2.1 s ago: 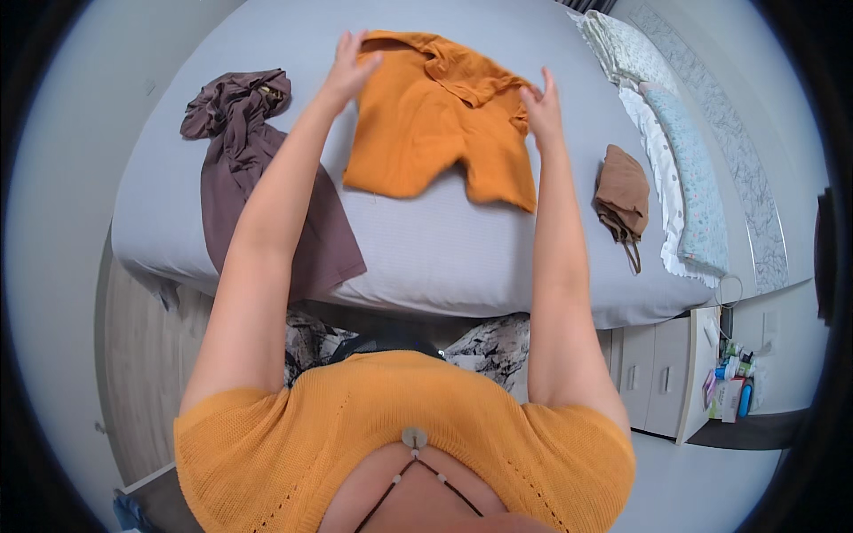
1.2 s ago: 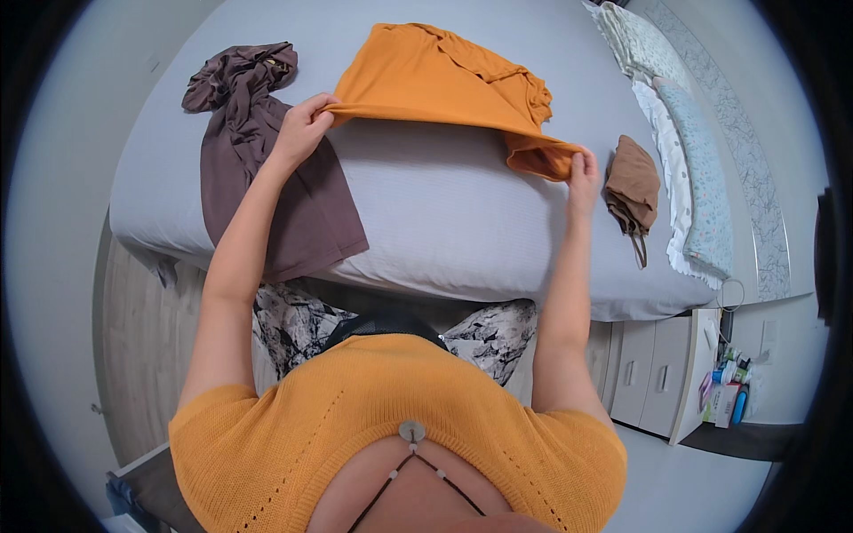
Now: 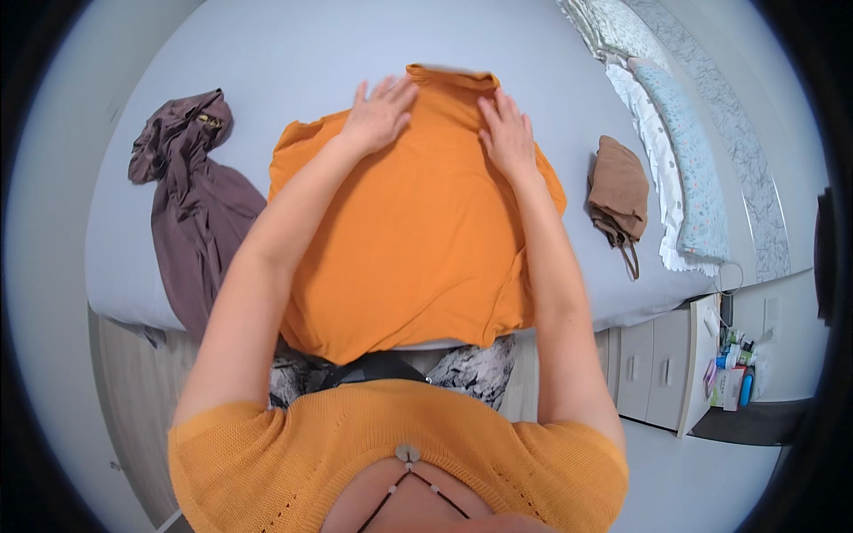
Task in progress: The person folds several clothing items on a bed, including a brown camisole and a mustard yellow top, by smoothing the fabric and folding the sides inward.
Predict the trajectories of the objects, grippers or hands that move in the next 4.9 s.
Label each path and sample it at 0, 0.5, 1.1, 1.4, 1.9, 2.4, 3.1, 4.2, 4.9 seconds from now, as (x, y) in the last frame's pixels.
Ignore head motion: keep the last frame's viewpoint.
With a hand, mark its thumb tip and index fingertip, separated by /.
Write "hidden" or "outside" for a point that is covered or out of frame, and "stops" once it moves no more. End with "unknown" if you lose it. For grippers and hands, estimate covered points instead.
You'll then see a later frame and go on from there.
mustard yellow top: (416, 220) (415, 215) (418, 216) (425, 221) (414, 224) (434, 250) (443, 254) (400, 130) (385, 131)
left hand: (405, 115)/(408, 92) (408, 93)/(398, 89) (399, 85)/(390, 79) (395, 86)/(387, 77) (309, 138)/(300, 124) (315, 296)/(315, 275) (443, 181)/(439, 165) (397, 232)/(403, 202) (234, 236)/(222, 238)
right hand: (488, 128)/(485, 108) (489, 107)/(493, 98) (473, 94)/(478, 89) (507, 140)/(509, 129) (550, 206)/(554, 202) (580, 163)/(573, 162) (545, 213)/(557, 193) (475, 213)/(477, 201) (401, 237)/(416, 198)

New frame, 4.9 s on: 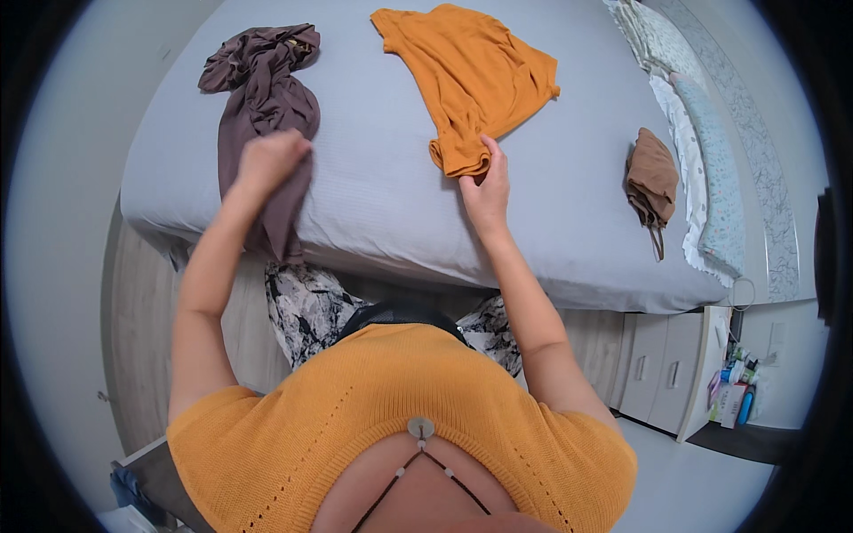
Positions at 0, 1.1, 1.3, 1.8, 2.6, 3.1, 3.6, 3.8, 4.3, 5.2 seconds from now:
mustard yellow top: (467, 77) (472, 71) (469, 74) (469, 68) (461, 126) stops
left hand: (304, 147)/(291, 147) (440, 137)/(439, 129) (385, 98)/(392, 99) (371, 102)/(377, 101) (345, 179)/(345, 168) (371, 198)/(363, 185) (342, 186)/(333, 182) (334, 172)/(319, 176) (329, 165)/(313, 166) (273, 165)/(277, 160)
right hand: (466, 171)/(485, 138) (469, 162)/(473, 150) (474, 162)/(480, 150) (443, 147)/(460, 116) (565, 228)/(578, 212) (583, 219)/(585, 208) (557, 231)/(576, 207) (551, 233)/(571, 205) (557, 227)/(564, 207) (601, 240)/(598, 230)

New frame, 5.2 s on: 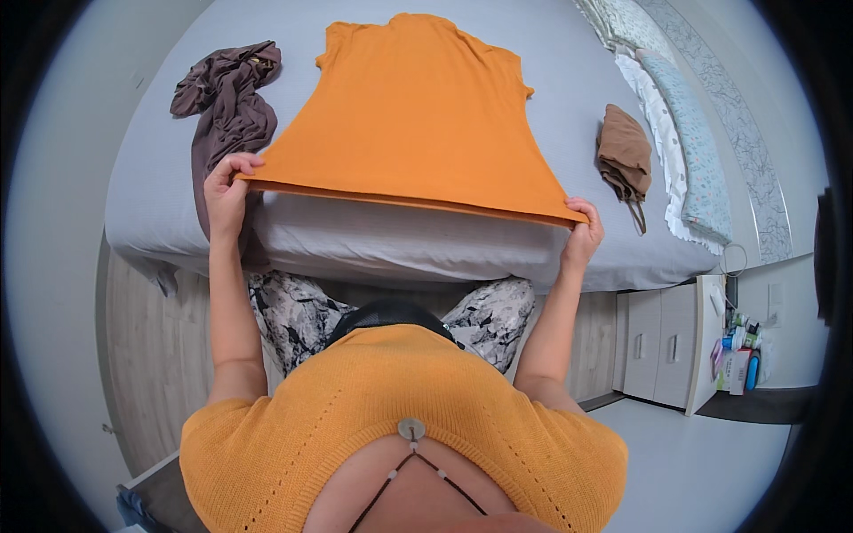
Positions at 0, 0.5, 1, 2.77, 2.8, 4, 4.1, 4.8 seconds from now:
mustard yellow top: (420, 117) (419, 137) (416, 140) (390, 136) stops
left hand: (244, 179)/(247, 174) (266, 217)/(274, 217) (283, 231)/(284, 232) (301, 43)/(298, 44) (302, 44)/(300, 45) (302, 75)/(306, 71) (296, 75)/(298, 76) (298, 52)/(291, 60)
right hand: (577, 220)/(572, 210) (556, 251)/(549, 247) (547, 252)/(540, 254) (424, 28)/(430, 22) (423, 28)/(428, 20) (365, 53)/(359, 45) stops

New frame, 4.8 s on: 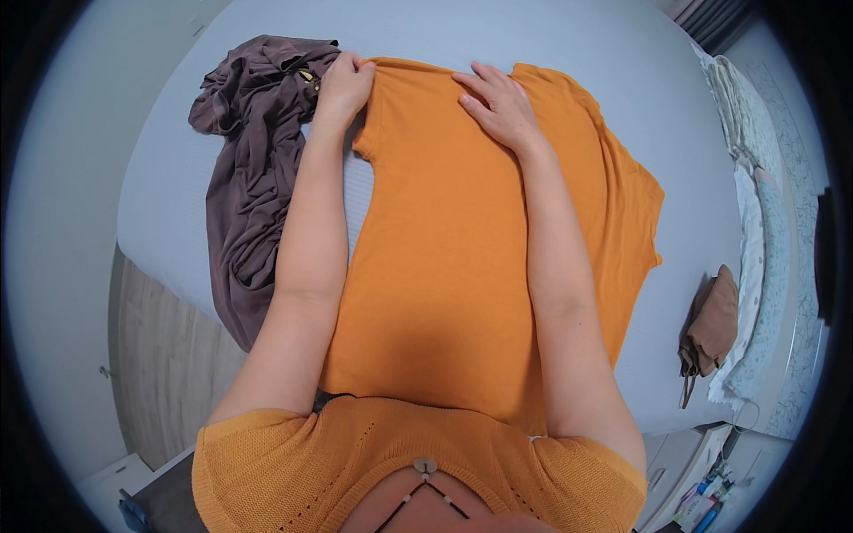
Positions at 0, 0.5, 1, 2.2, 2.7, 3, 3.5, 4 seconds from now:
mustard yellow top: (473, 227) (473, 232) (500, 240) (511, 243) (504, 237) (503, 237) (502, 238) (505, 246)
left hand: (378, 66)/(366, 72) (434, 83)/(425, 57) unknown
right hand: (466, 96)/(462, 75) (463, 98)/(459, 75) (515, 117)/(512, 96) (601, 140)/(603, 127) (566, 135)/(572, 126) (573, 130)/(579, 132) (587, 124)/(588, 125) (583, 165)/(585, 164)

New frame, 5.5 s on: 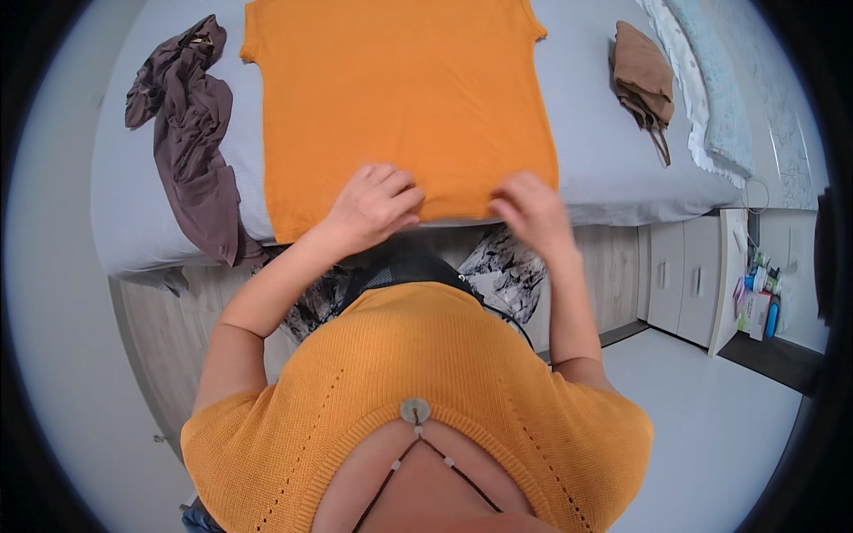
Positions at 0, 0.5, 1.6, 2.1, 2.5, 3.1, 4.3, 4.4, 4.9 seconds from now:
left hand: (408, 217)/(417, 195) (404, 219)/(404, 210) (332, 139)/(309, 106) (347, 178)/(330, 143) (276, 138)/(260, 111) (278, 149)/(270, 119) (385, 148)/(378, 114) (394, 154)/(387, 118) (458, 37)/(448, 14)
right hand: (500, 206)/(507, 192) (462, 222)/(470, 212) (503, 111)/(516, 83) (503, 141)/(506, 118) (547, 111)/(554, 113) (554, 123)/(563, 113) (450, 127)/(448, 100) (456, 122)/(458, 93) (549, 34)/(548, 33)

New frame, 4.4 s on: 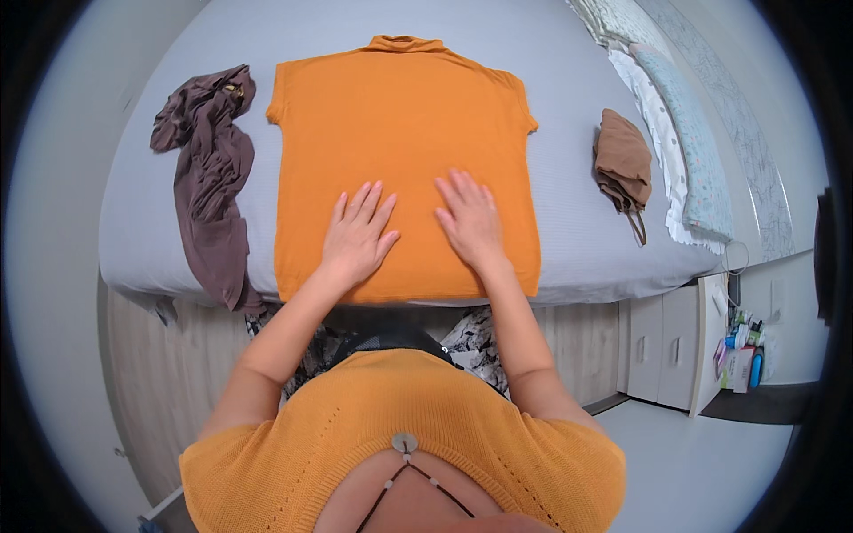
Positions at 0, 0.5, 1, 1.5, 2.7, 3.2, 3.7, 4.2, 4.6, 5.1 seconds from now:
left hand: (393, 233)/(390, 199) (460, 128)/(453, 105) (455, 79)/(445, 61) (454, 77)/(442, 56) (370, 110)/(352, 88) (301, 105)/(291, 83) (358, 71)/(355, 60) (380, 51)/(367, 49) (390, 50)/(375, 57) (384, 52)/(378, 51)
right hand: (450, 209)/(455, 182) (541, 126)/(541, 125) (515, 85)/(518, 87) (533, 89)/(536, 90) (501, 127)/(511, 112) (413, 95)/(417, 78) (442, 57)/(444, 52) (404, 68)/(407, 68) (441, 48)/(443, 48) (437, 50)/(441, 54)

